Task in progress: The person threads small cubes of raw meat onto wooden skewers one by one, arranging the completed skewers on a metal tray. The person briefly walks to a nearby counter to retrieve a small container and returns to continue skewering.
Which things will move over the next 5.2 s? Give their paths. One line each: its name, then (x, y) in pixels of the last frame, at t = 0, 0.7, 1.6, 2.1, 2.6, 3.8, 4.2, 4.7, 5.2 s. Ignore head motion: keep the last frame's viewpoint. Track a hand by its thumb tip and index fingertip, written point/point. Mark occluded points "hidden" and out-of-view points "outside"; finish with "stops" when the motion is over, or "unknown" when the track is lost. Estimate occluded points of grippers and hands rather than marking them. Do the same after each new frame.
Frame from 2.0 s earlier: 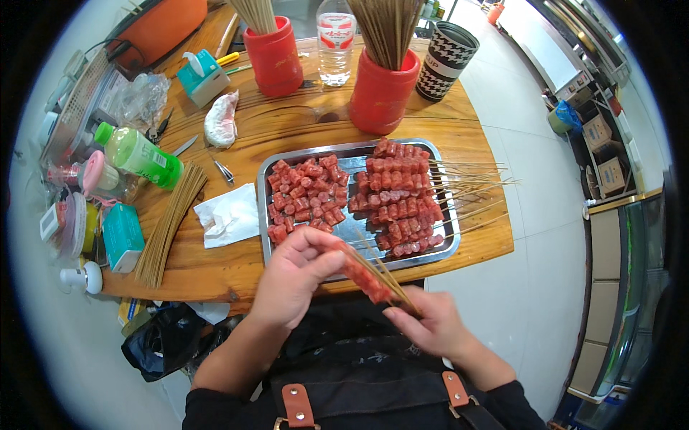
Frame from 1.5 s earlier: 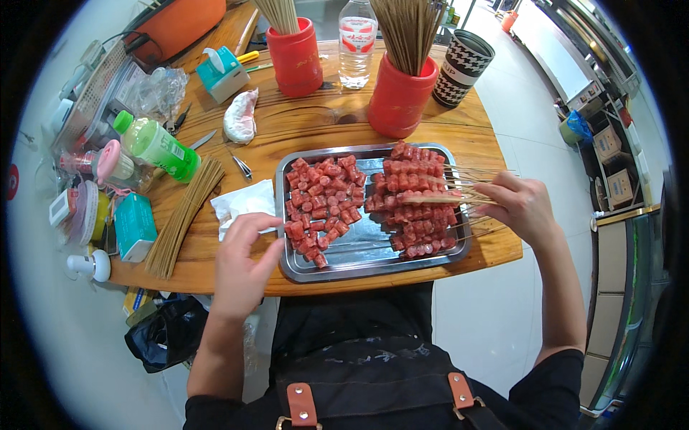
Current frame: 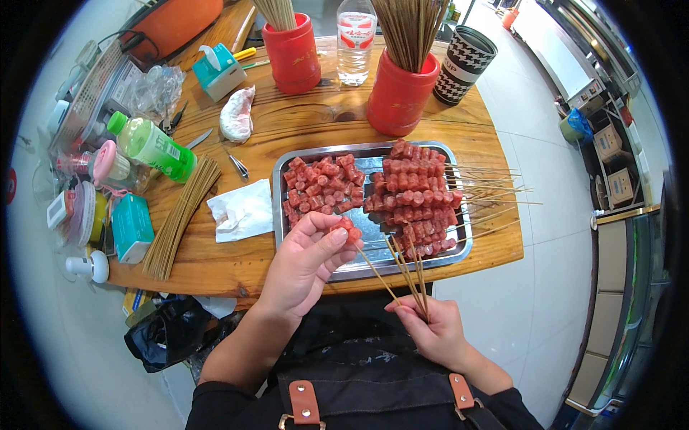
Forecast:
bunch of bare wooden skewers: (417, 285) (412, 300) (396, 280) (402, 281) (448, 264) (423, 275) (426, 276) (421, 285) (469, 174)
wooden skewer with meat cubes: (379, 276) (379, 299) (367, 287) (372, 290) (408, 264) (390, 279) (392, 282) (383, 285) (432, 158)
raw meat cube: (348, 231) (360, 266) (376, 297) (379, 299) (414, 279) (399, 293) (401, 295) (392, 307) hidden
raw meat cube: hidden hidden (305, 223) (335, 240) (404, 252) (384, 268) (386, 271) hidden hidden
raw meat cube: hidden hidden hidden hidden hidden (357, 224) (359, 232) (372, 255) hidden
left hand: (338, 232)/(339, 223) (356, 268)/(352, 262) (308, 227)/(304, 212) (329, 244)/(330, 232) (347, 224)/(348, 209) (342, 216)/(354, 209) (347, 225)/(356, 216) (365, 255)/(373, 245) (309, 238)/(309, 214)
right hand: (398, 312)/(392, 307) (390, 328)/(383, 323) (382, 315)/(374, 307) (384, 314)/(372, 301) (412, 295)/(402, 296) (401, 307)/(392, 299) (402, 310)/(393, 303) (393, 321)/(385, 311) (489, 195)/(487, 184)

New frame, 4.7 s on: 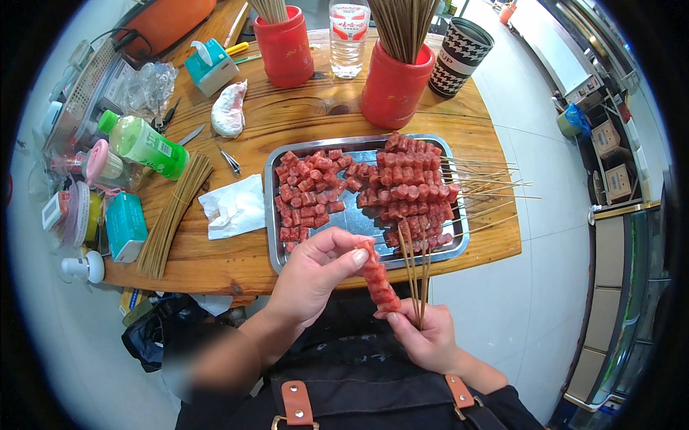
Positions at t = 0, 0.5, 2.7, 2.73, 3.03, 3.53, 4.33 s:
bunch of bare wooden skewers: (417, 282) (466, 167) (388, 279) (388, 279) (401, 274) (399, 264) (403, 267)
wooden skewer with meat cubes: (378, 282) (428, 151) (414, 148) stops
wooden skewer with meat cubes: hidden hidden (364, 283) (364, 283) (373, 283) (370, 272) (378, 284)
raw meat cube: hidden hidden (333, 244) (335, 245) (378, 289) (380, 289) (384, 294)
left hand: (358, 251)/(367, 240) (301, 234)/(301, 210) (315, 241)/(325, 238) (318, 245)/(328, 242) (363, 282)/(369, 278) (324, 225)/(325, 222) (359, 278)/(359, 266)
right hand: (389, 318)/(380, 308) (487, 188)/(484, 178) (386, 315)/(377, 309) (386, 316)/(377, 310) (389, 307)/(379, 295) stops

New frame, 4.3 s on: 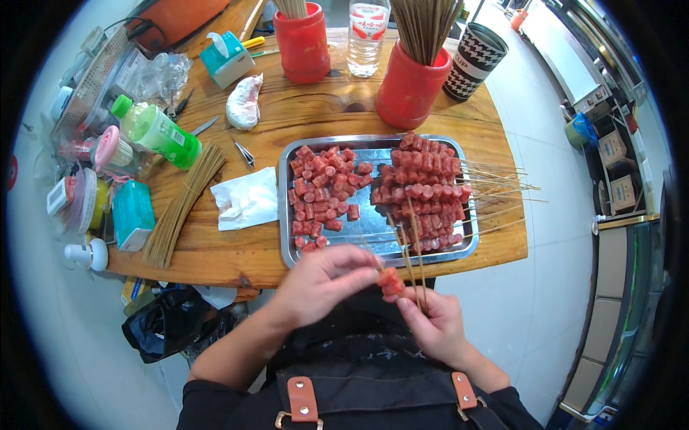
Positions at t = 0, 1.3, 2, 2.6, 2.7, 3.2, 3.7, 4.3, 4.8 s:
bunch of bare wooden skewers: (415, 264) (413, 263) (404, 273) (418, 269) (427, 261) (435, 253) (419, 260) (433, 255) (433, 257)
wooden skewer with meat cubes: (389, 281) (388, 275) (380, 285) (391, 278) (398, 267) (405, 264) (390, 271) (401, 259) (402, 261)
raw meat cube: (394, 291) (395, 288) (388, 297) (397, 293) (405, 285) (412, 282) (400, 288) hidden hidden
left hand: (371, 274)/(371, 262) (330, 217)/(332, 199) (347, 234)/(353, 234) (377, 257)/(382, 251) (366, 233)/(360, 219) (360, 217)/(357, 205) (349, 216)/(358, 212) (371, 231)/(373, 219) (358, 191)/(358, 192)
right hand: (399, 304)/(391, 296) (401, 300)/(391, 294) (392, 309)/(387, 304) (401, 305)/(393, 298) (408, 297)/(399, 289) (416, 293)/(406, 288) (406, 299)/(397, 292) (417, 293)/(405, 287) (417, 295)/(408, 287)

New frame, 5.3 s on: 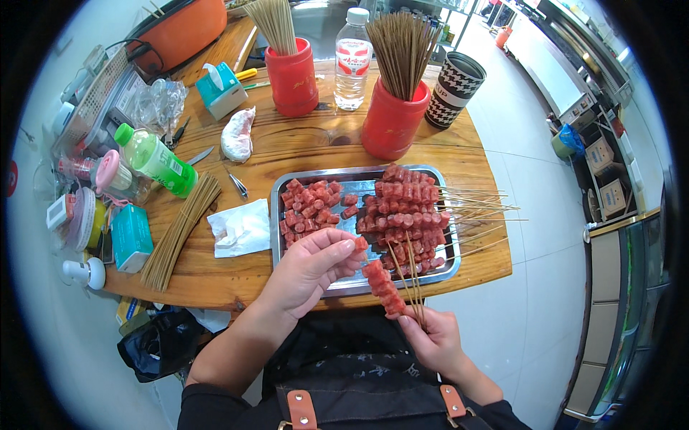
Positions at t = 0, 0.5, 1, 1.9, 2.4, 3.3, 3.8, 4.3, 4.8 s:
bunch of bare wooden skewers: (412, 284) (404, 293) (437, 222) (397, 281) (389, 292) (380, 305) (387, 303) (374, 326) (370, 333)
wooden skewer with meat cubes: (384, 289) (377, 292) (423, 202) (406, 192) stops
wooden skewer with meat cubes: hidden hidden hidden (373, 296) (360, 294) (356, 312) (361, 313) (353, 329) (352, 335)
raw meat cube: hidden hidden hidden hidden (309, 246) (335, 279) (336, 275) (339, 299) (343, 308)
left hand: (346, 242)/(355, 241) (357, 266)/(359, 263) (299, 253)/(303, 229) (293, 261)/(286, 253) (309, 248)/(311, 240) (324, 275)/(328, 269) (320, 270)/(338, 254) (319, 287)/(345, 280) (325, 300)/(349, 295)
right hand: (400, 321)/(393, 313) (394, 327)/(390, 323) (473, 236)/(474, 226) (394, 327)/(382, 301) (385, 326)/(373, 322) (373, 343)/(362, 334) (376, 336)/(362, 326) (362, 354)/(351, 341) (358, 359)/(349, 345)

